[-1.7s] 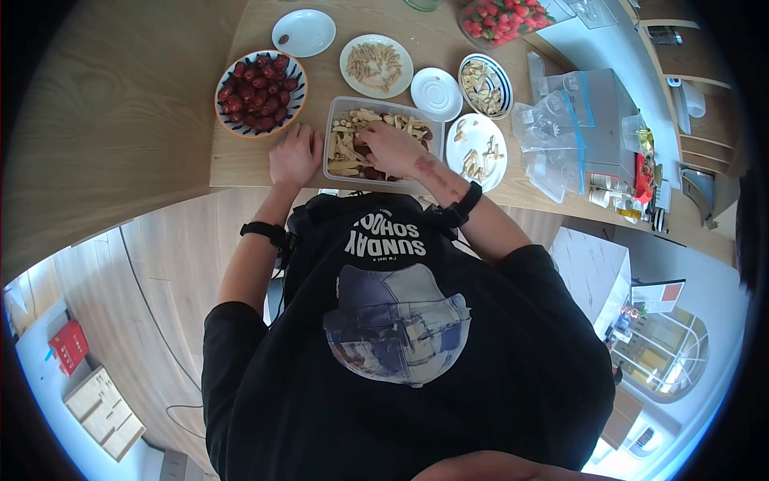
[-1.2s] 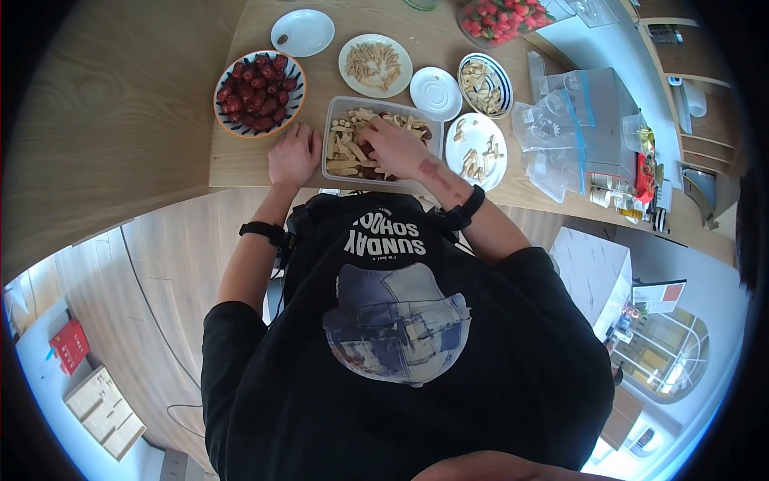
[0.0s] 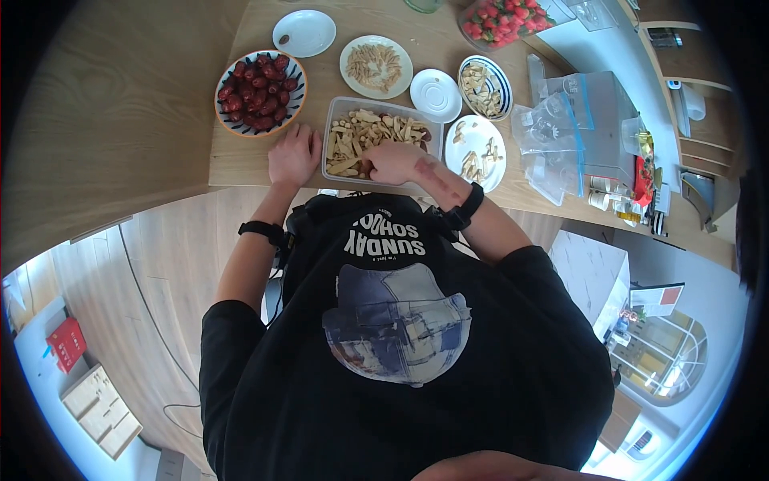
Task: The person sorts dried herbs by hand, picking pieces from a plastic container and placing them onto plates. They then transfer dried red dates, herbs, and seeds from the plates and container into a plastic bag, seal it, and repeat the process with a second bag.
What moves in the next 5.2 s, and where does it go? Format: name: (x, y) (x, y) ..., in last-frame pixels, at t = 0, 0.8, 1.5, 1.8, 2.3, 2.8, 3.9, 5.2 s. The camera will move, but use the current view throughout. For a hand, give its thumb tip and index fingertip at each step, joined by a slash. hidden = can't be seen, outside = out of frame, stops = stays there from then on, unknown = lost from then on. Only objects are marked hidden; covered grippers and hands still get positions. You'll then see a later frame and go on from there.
handful of dried red dates: (368, 167) (381, 168) (388, 168) (368, 136) (293, 89) hidden hidden hidden
small round tan dried fruit: hidden hidden hidden hidden hidden hidden (378, 141) (289, 24)
right hand: (373, 174)/(370, 169) (388, 172)/(395, 168) (395, 176)/(394, 171) (361, 145)/(354, 142) (292, 91)/(292, 82) (371, 139)/(366, 132) (382, 152)/(380, 147) (411, 147)/(405, 141)

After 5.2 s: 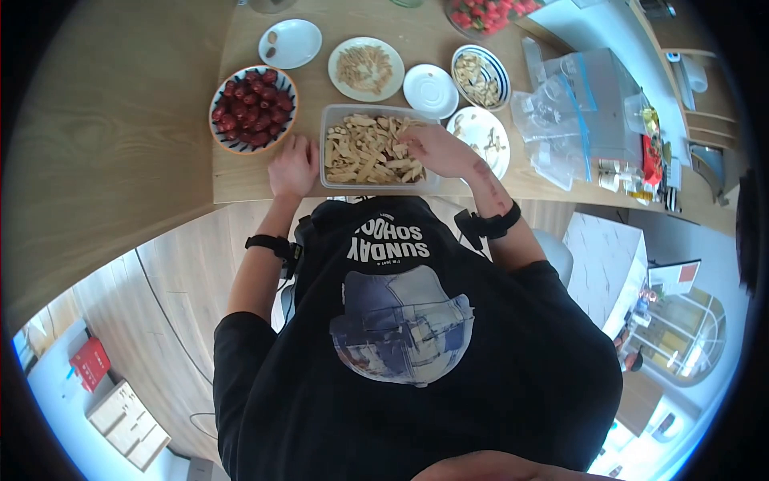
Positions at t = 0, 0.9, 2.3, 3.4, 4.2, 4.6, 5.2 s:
handful of dried red dates: hidden hidden (380, 163) (368, 162) (349, 139) (276, 105) hidden
right hand: (407, 148)/(401, 143) (384, 172)/(387, 158) (412, 142)/(411, 129) (379, 171)/(372, 155) (341, 151)/(340, 140) (268, 116)/(272, 101) (413, 164)/(410, 157)

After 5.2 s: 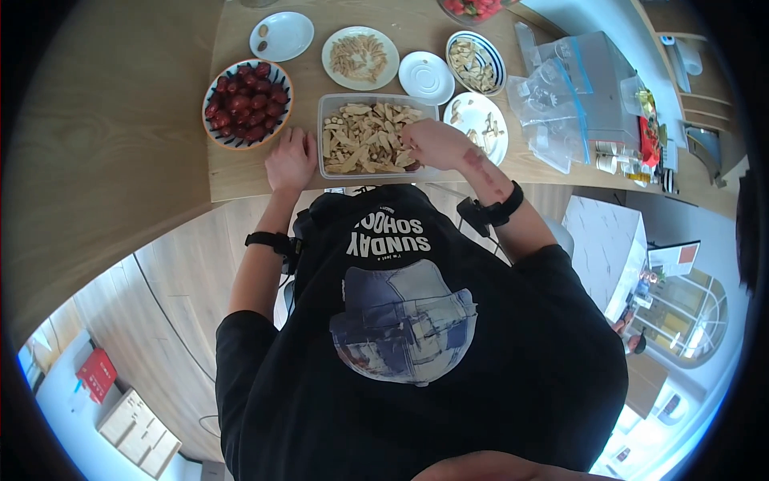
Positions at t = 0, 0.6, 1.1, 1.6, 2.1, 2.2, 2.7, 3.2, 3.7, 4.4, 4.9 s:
handful of dried red dates: hidden (410, 163) (407, 156) (403, 159) (394, 157) (395, 156) (394, 159) (390, 160) (371, 126) (248, 115) hidden
right hand: (413, 151)/(410, 144) (423, 142)/(417, 132) (417, 155)/(412, 141) (408, 166)/(405, 159) (395, 168)/(390, 159) (396, 165)/(392, 156) (392, 169)/(394, 163) (383, 170)/(395, 167) (358, 131)/(359, 131) (245, 127)/(247, 108) (431, 103)/(432, 98)

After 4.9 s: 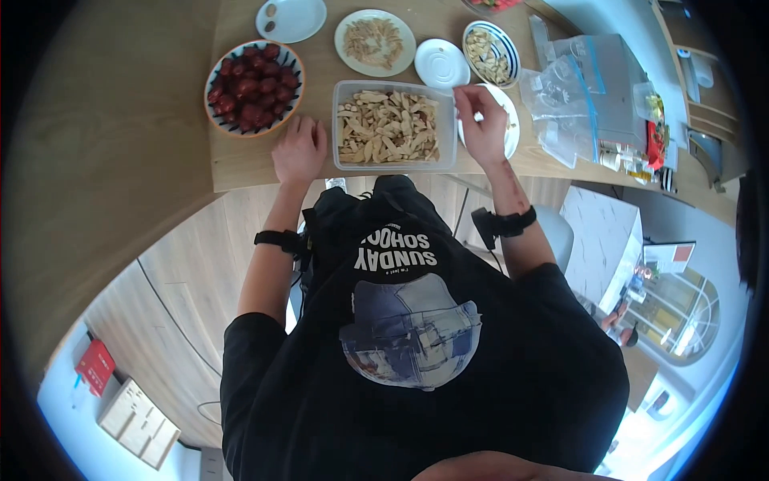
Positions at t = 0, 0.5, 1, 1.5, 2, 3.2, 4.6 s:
left hand: (320, 125)/(311, 132) (321, 127)/(312, 131) (323, 134)/(310, 113) (332, 138)/(317, 113) (331, 142)/(328, 126) (318, 130)/(316, 127) (315, 129)/(319, 109)
right hand: (455, 96)/(455, 91) (463, 136)/(452, 138) (441, 140)/(445, 134) (446, 138)/(448, 135) (447, 144)/(449, 138) (434, 133)/(437, 127) (453, 132)/(437, 129)

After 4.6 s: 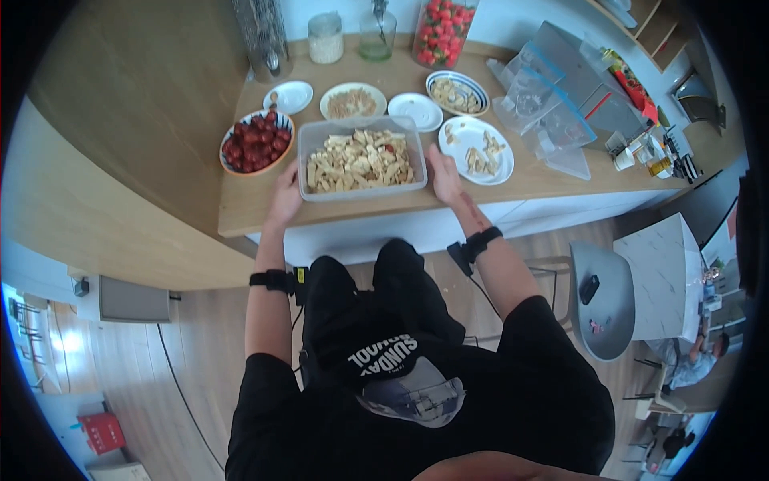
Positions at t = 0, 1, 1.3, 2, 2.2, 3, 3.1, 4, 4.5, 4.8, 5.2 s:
small round brown dried fruit: hidden hidden (368, 160) (368, 160) (368, 160) (368, 160) (367, 161) (349, 109) (302, 94) (294, 96) (287, 97)
left hand: (304, 171)/(308, 156) (304, 159)/(310, 143) (294, 157)/(309, 143) (288, 151)/(308, 141) (288, 150)/(309, 142) (305, 152)/(309, 139) (305, 152)/(311, 141) (304, 149)/(308, 138) (303, 150)/(310, 147) stops
right hand: (429, 149)/(420, 161) (423, 158)/(415, 142) (411, 163)/(409, 149) (413, 161)/(413, 149) (412, 163)/(413, 148) (416, 143)/(417, 127) (384, 158)/(377, 151) (349, 120)/(350, 114) (295, 95)/(296, 95) (302, 102)/(304, 102) (300, 100)/(302, 99)

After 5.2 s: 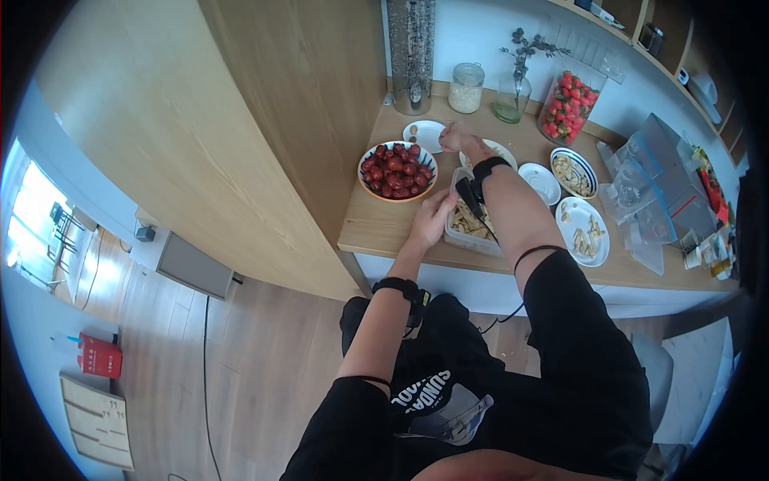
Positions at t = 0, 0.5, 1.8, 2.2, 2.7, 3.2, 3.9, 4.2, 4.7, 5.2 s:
couple of dried red dates: hidden hidden (500, 199) (497, 203) (506, 203) (439, 160) hidden hidden hidden hidden
left hand: (455, 193)/(454, 189) (453, 195)/(450, 192) (449, 199)/(449, 188) (449, 200)/(447, 186) (451, 198)/(448, 187) (451, 197)/(450, 187) (451, 197)/(450, 189) (448, 200)/(451, 187) stops
right hand: (440, 142)/(442, 141) (487, 152)/(482, 147) (504, 203)/(500, 195) (497, 205)/(495, 195) (498, 211)/(507, 203) (425, 145)/(424, 157) (462, 153)/(454, 145) (516, 226)/(510, 210) (530, 239)/(524, 234) (526, 240)/(525, 239)

